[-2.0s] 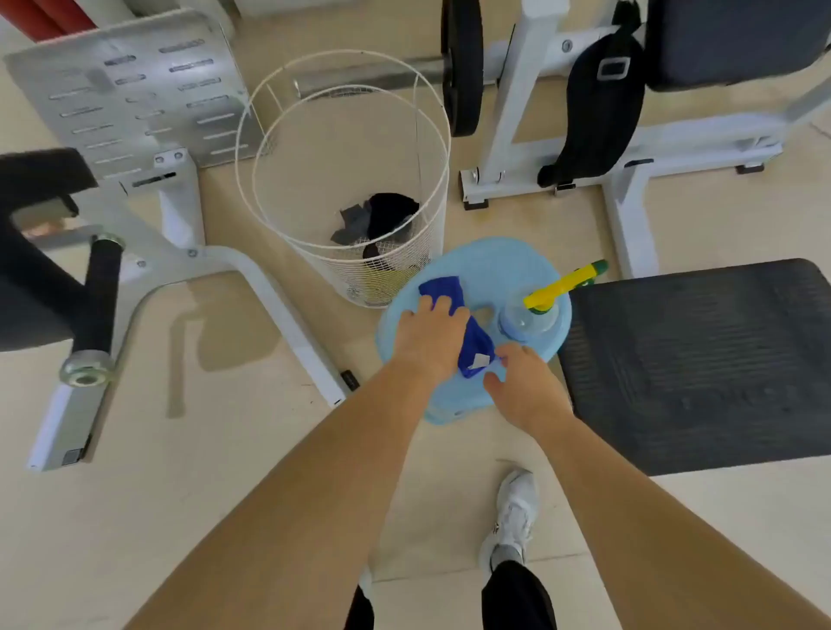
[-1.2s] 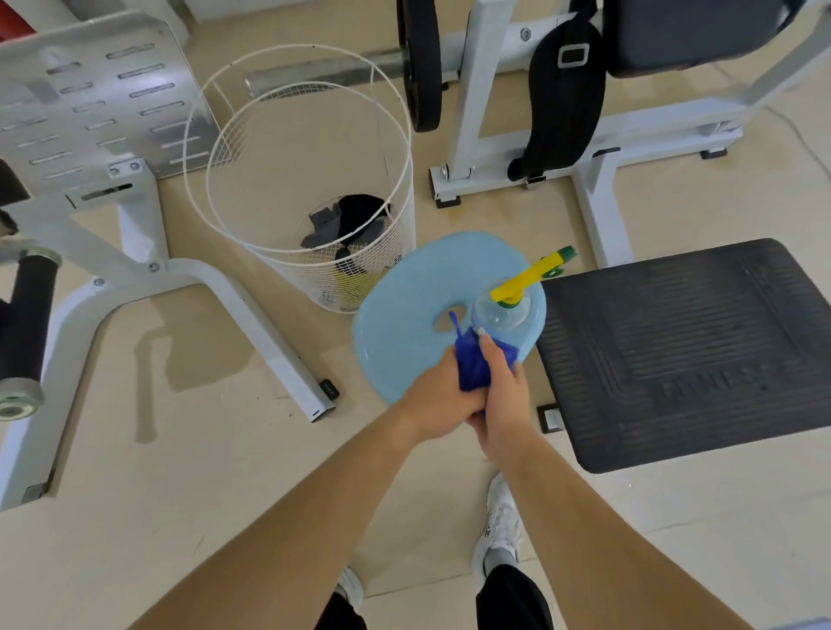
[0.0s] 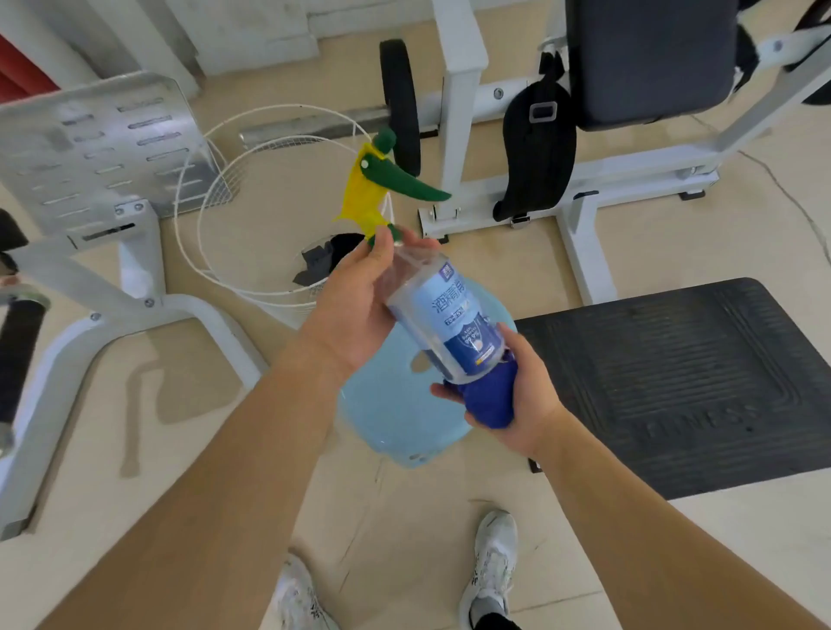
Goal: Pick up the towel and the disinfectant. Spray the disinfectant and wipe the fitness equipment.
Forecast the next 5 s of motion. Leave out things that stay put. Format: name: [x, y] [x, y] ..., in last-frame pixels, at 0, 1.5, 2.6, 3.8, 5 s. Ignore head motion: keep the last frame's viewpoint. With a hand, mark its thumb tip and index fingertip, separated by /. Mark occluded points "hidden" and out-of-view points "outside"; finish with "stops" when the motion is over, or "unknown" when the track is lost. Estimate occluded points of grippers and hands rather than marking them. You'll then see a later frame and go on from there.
blue towel: [491, 394] [12, 488] outside outside outside
spray bottle with yellow-green trigger: [426, 294] outside outside outside outside
left hand: [385, 232]/[416, 248] outside unknown
right hand: [487, 332]/[451, 345] outside outside outside outside

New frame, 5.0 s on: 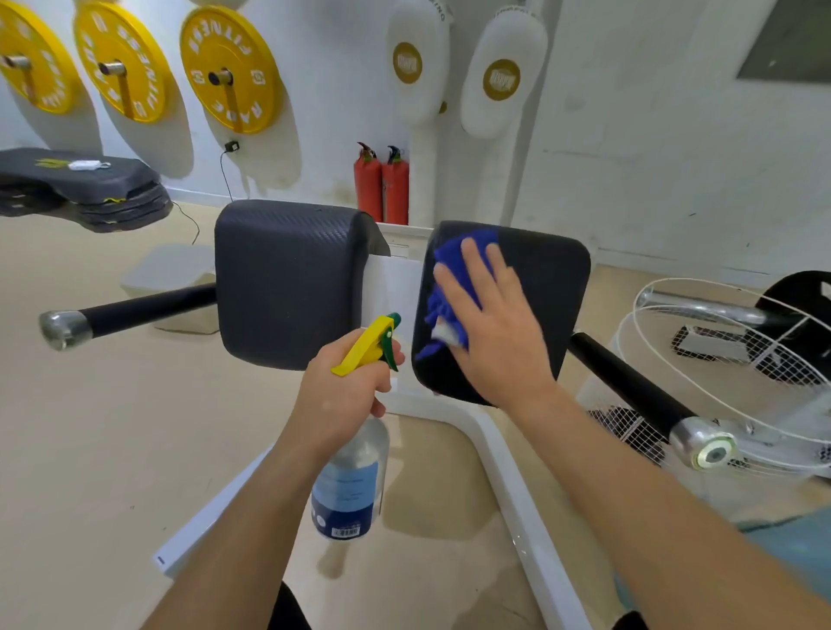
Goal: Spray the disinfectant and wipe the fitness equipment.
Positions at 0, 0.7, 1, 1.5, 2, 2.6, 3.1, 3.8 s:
blue towel: [454, 279] [441, 349] [542, 263] [535, 388] [603, 336] [535, 365] [547, 352] [546, 385]
spray bottle with yellow-green trigger: [353, 455] [355, 468] [408, 458] [449, 466] [464, 473] [441, 470] [444, 452] [410, 524]
left hand: [377, 377]/[402, 360] [377, 393]/[401, 375] [428, 391]/[453, 367] [478, 397]/[503, 382] [502, 395]/[512, 392] [460, 395]/[485, 378] [465, 380]/[490, 361] [431, 455]/[454, 436]
right hand: [448, 329]/[446, 268] [453, 386]/[433, 349] [538, 282]/[560, 234] [534, 416]/[553, 364] [633, 331]/[657, 299] [532, 371]/[578, 339] [534, 375]/[576, 328] [545, 399]/[574, 354]

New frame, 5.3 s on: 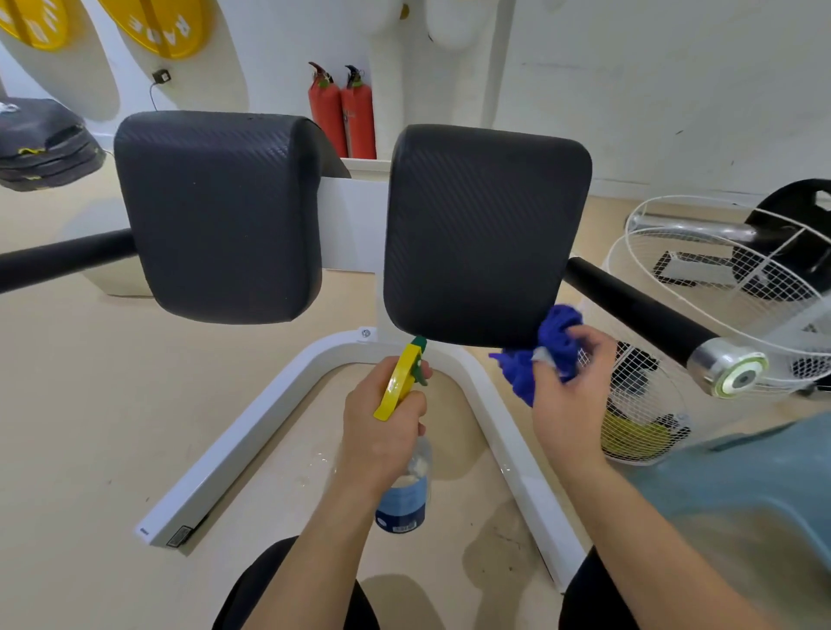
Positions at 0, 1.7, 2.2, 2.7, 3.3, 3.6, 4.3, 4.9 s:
blue towel: [544, 352] hidden [532, 345] [538, 339] [477, 118] [470, 97] [371, 279] [355, 277]
spray bottle with yellow-green trigger: [405, 464] [544, 483] [500, 470] [471, 453] [340, 390] [329, 382] [289, 400] [291, 374]
left hand: [409, 396]/[432, 375] [555, 409]/[559, 407] [490, 402]/[507, 378] [468, 377]/[479, 360] [351, 314]/[377, 291] [353, 298]/[364, 297] [296, 314]/[312, 299] [292, 281]/[307, 264]

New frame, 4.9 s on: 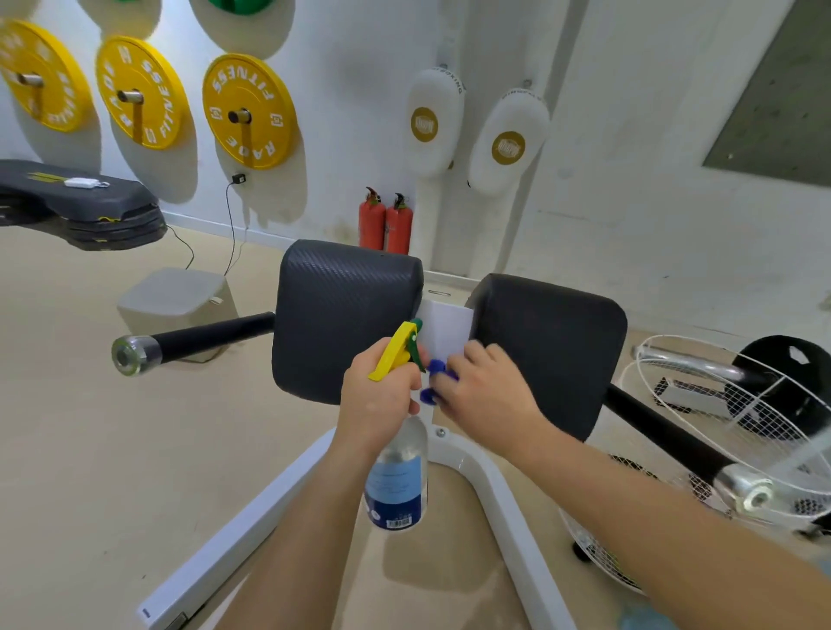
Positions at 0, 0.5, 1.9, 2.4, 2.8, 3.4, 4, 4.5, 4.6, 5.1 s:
blue towel: [439, 377] [522, 260] [644, 295] [670, 266] [646, 287] [576, 264] [555, 277] [475, 272] [483, 275] [530, 243]
spray bottle with yellow-green trigger: [397, 452] [406, 456] [466, 200] [444, 181] [445, 186] [433, 194] [438, 214] [438, 219] [433, 223] [388, 207]
left hand: [406, 377]/[421, 366] [416, 374]/[433, 366] [515, 153]/[538, 145] [513, 181]/[512, 188] [497, 219]/[513, 232] [483, 230]/[491, 226] [477, 237]/[490, 230] [477, 232]/[483, 225] [470, 235]/[476, 231] [433, 239]/[443, 241]
right hand: [440, 401]/[444, 386] [523, 263]/[532, 256] [637, 266]/[636, 287] [684, 253]/[678, 259] [655, 279]/[652, 275] [587, 253]/[603, 256] [560, 278]/[548, 285] [490, 267]/[480, 278] [487, 277]/[481, 289] [535, 249]/[519, 234]

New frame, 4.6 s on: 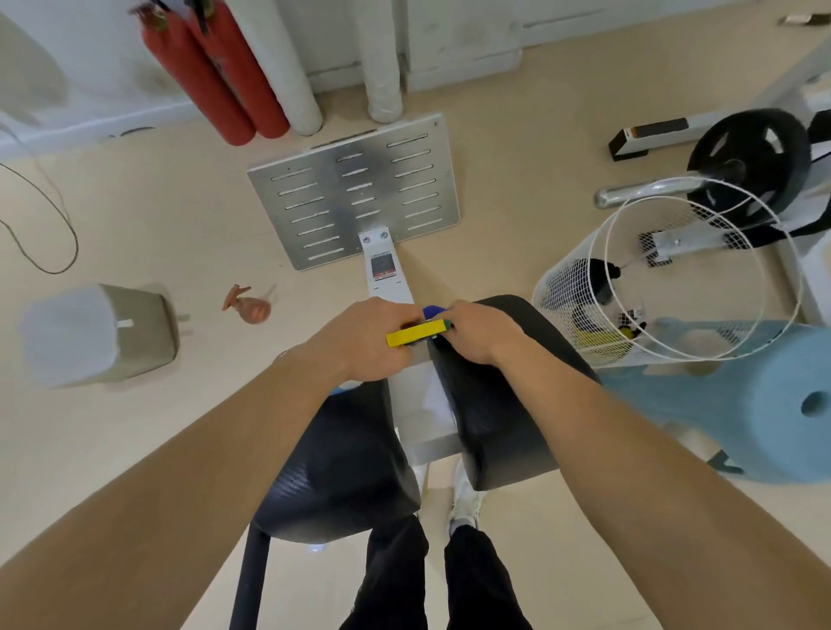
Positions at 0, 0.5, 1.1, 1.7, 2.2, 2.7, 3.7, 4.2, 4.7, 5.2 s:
blue towel: [435, 314] [494, 358] [434, 382] [437, 431] [426, 394] [479, 310] [689, 350] [608, 340] [519, 305] [565, 331]
spray bottle with yellow-green trigger: [364, 360] [296, 362] [289, 376] [272, 369] [293, 357] [324, 316] [447, 302] [473, 317] [443, 302] [446, 312]
left hand: [413, 345]/[419, 343] [378, 388]/[391, 386] [380, 401]/[385, 399] [360, 366]/[371, 356] [380, 355]/[387, 345] [400, 317]/[408, 307] [504, 333]/[515, 330] [513, 331]/[520, 330] [490, 285]/[494, 283] [496, 295]/[500, 294]
right hand: [442, 329]/[439, 330] [500, 358]/[477, 350] [451, 404]/[428, 391] [435, 417]/[432, 429] [419, 382]/[416, 387] [482, 307]/[483, 308] [679, 301]/[675, 319] [610, 298]/[597, 307] [526, 316]/[514, 307] [565, 325]/[548, 324]

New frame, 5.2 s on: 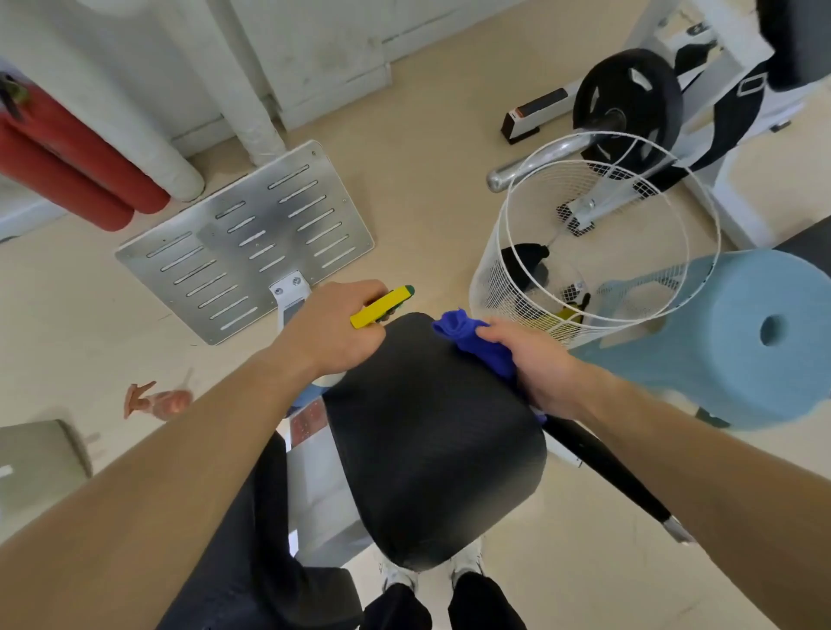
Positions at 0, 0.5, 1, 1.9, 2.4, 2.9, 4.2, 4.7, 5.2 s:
blue towel: [478, 342] [468, 334] [707, 456] [775, 469] [657, 469] [584, 452] [609, 492] [606, 481] [562, 408]
spray bottle with yellow-green trigger: [325, 361] [361, 365] [427, 428] outside outside outside outside [581, 628] [589, 616]
left hand: [381, 322]/[388, 319] [418, 319]/[431, 311] [492, 343]/[501, 310] [612, 568]/[621, 574] [617, 568]/[626, 582] [597, 571]/[601, 575] [571, 537]/[577, 542] [566, 529]/[576, 525] [579, 533]/[584, 522]
right hand: [476, 334]/[457, 338] [477, 334]/[462, 332] [689, 400]/[677, 422] [793, 419]/[788, 455] [666, 470]/[645, 414] [598, 474]/[562, 421] [600, 461]/[606, 489] [599, 443]/[593, 468] [563, 362]/[537, 405]

